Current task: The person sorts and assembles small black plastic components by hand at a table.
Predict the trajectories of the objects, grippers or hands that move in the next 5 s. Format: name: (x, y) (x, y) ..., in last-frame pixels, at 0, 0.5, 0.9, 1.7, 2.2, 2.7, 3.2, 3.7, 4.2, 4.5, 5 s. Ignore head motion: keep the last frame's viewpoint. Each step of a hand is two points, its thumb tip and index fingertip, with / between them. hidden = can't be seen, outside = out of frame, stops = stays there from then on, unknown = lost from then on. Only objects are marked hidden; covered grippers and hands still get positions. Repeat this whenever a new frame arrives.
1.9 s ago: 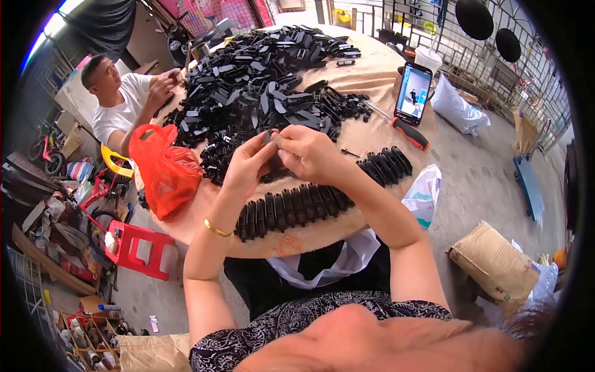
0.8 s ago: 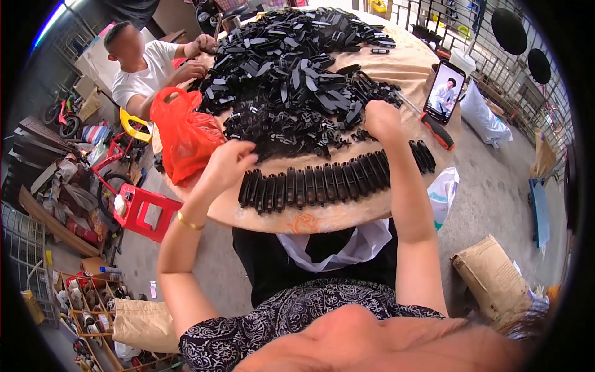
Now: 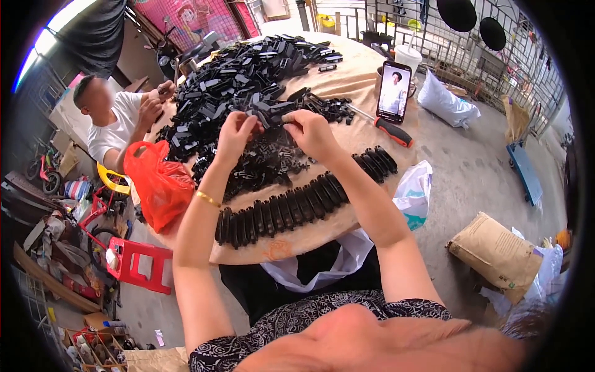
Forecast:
black plastic clip: (253, 121) (251, 144) (263, 159) (256, 163) (192, 210) (214, 229) stops
black plastic clip: hidden hidden hidden hidden hidden hidden hidden (279, 119) (266, 164) (268, 165) (257, 164)
left hand: (254, 114)/(253, 118) (247, 146)/(253, 135) (256, 152)/(265, 146) (252, 153)/(260, 147) (193, 200)/(197, 196) (214, 220)/(214, 213) (258, 164)/(254, 159) (283, 126)/(274, 119) (256, 155)/(265, 144) (260, 156)/(265, 144) (251, 155)/(255, 143)
right hand: (289, 125)/(288, 117) (271, 148)/(271, 140) (270, 148)/(270, 140) (266, 159)/(254, 149) (323, 133)/(321, 129) (327, 149)/(326, 145) (325, 154)/(324, 151) (298, 122)/(294, 119) (277, 140)/(273, 136) (273, 151)/(271, 146) (268, 159)/(255, 151)

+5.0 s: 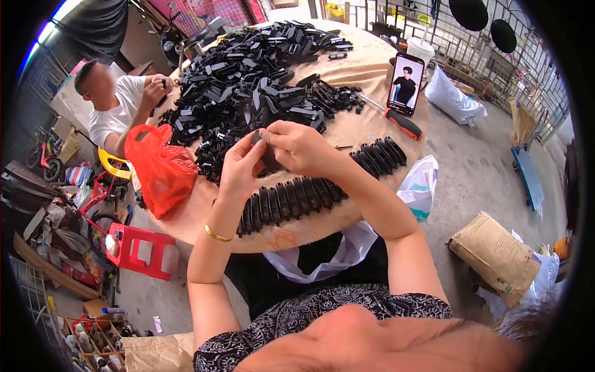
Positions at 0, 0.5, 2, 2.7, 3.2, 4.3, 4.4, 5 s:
black plastic clip: (264, 151) (194, 203) hidden hidden hidden (208, 216) stops
black plastic clip: hidden hidden (303, 103) (287, 129) (272, 132) (271, 149) (267, 151) (198, 175)
left hand: (259, 141)/(263, 129) (188, 195)/(187, 180) (305, 117)/(290, 99) (283, 126)/(283, 117) (265, 137)/(258, 123) (268, 141)/(273, 129) (264, 142)/(269, 130) (196, 167)/(197, 157)
right hand: (276, 145)/(263, 136) (323, 134)/(316, 133) (314, 96)/(310, 91) (295, 115)/(294, 109) (282, 123)/(280, 121) (280, 140)/(279, 134) (275, 150)/(269, 134) (341, 102)/(335, 96)

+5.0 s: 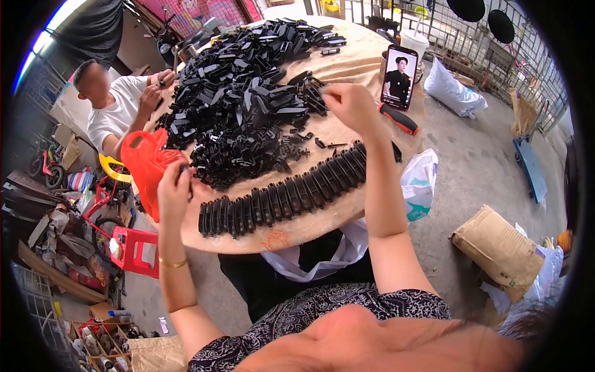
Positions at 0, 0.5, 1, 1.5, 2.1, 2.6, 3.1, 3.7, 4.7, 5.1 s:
black plastic clip: (186, 181) (191, 219) hidden hidden hidden (193, 222) stops
black plastic clip: hidden hidden hidden (246, 106) (245, 144) (248, 153) (249, 154) (246, 156) (186, 219) (190, 223)
left hand: (187, 173)/(188, 162) (190, 210)/(193, 202) (223, 158)/(221, 155) (251, 111)/(239, 103) (237, 135)/(247, 126) (264, 153)/(257, 142) (245, 145)/(254, 135) (244, 149)/(251, 135) (184, 212)/(185, 207) (188, 213)/(186, 207)
right hand: (327, 99)/(321, 93) (310, 130)/(302, 127) (297, 123)/(301, 118) (283, 118)/(280, 111) (266, 128)/(267, 122) (263, 137)/(260, 131) (261, 138)/(261, 132) (259, 151)/(248, 140) (295, 133)/(292, 132) (298, 136)/(299, 134)

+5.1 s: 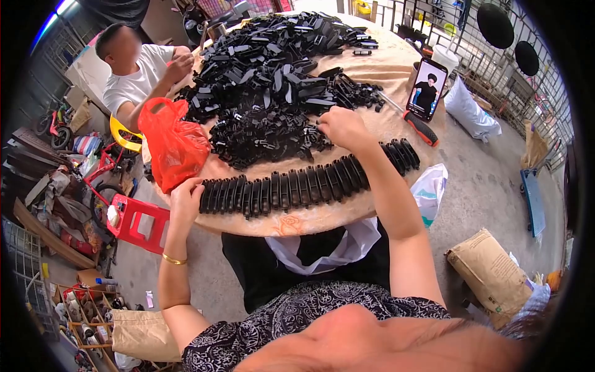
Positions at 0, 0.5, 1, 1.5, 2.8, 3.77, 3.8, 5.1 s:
black plastic clip: hidden hidden (281, 81) (280, 125) (280, 118) (288, 136) (287, 136) (257, 141)
left hand: (201, 186)/(200, 180) (284, 115)/(281, 111) (284, 91)/(275, 88) (282, 116)/(281, 113) (273, 115)/(285, 105) (284, 124)/(292, 113) (284, 124)/(293, 113) (256, 129)/(258, 122)
right hand: (325, 128)/(325, 126) (329, 121)/(323, 115) (324, 129)/(324, 128) (306, 110)/(304, 106) (300, 117)/(297, 111) (297, 124)/(296, 118) (297, 124)/(296, 118) (324, 94)/(321, 93)

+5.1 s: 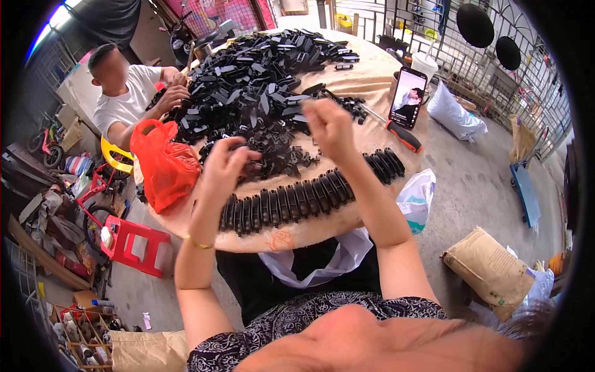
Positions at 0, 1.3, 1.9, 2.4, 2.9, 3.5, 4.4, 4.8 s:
black plastic clip: (244, 160) hidden (189, 212) stops
black plastic clip: hidden hidden (299, 98) (284, 116) (276, 143) (277, 146) (332, 116) (394, 155)
left hand: (242, 148)/(244, 142) (263, 146)/(263, 138) (305, 121)/(306, 113) (277, 112)/(284, 114) (266, 131)/(284, 130) (272, 136)/(283, 130) (290, 155)/(280, 125) (283, 146)/(285, 128)
right hand: (306, 110)/(303, 109) (303, 115)/(306, 110) (316, 102)/(315, 94) (302, 112)/(300, 105) (296, 118)/(295, 112) (288, 133)/(289, 126) (339, 130)/(342, 109) (395, 152)/(396, 148)

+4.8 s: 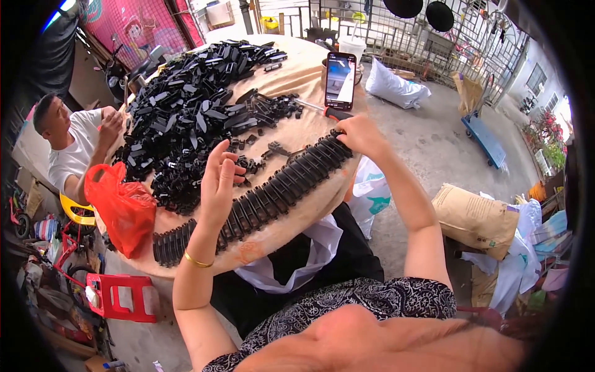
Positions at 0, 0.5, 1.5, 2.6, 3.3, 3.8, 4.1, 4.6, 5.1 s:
screwdriver with red and black handle: (329, 112) (332, 111) (336, 87) (330, 91) (320, 93) (313, 100) (302, 109) (299, 106) (301, 111)
left hand: (228, 160)/(227, 142) (228, 160)/(228, 144) (349, 83)/(340, 84) (340, 91)/(336, 104) (329, 92)/(328, 109) (322, 96)/(320, 111) (311, 101)/(315, 114) (311, 99)/(314, 114) (312, 105)/(315, 119)
right hand: (341, 138)/(342, 133) (336, 120)/(341, 114) (319, 101)/(322, 106) (319, 108)/(322, 109) (311, 110)/(315, 111) (303, 115)/(306, 115) (297, 124)/(298, 113) (293, 123)/(295, 114) (292, 130)/(294, 122)

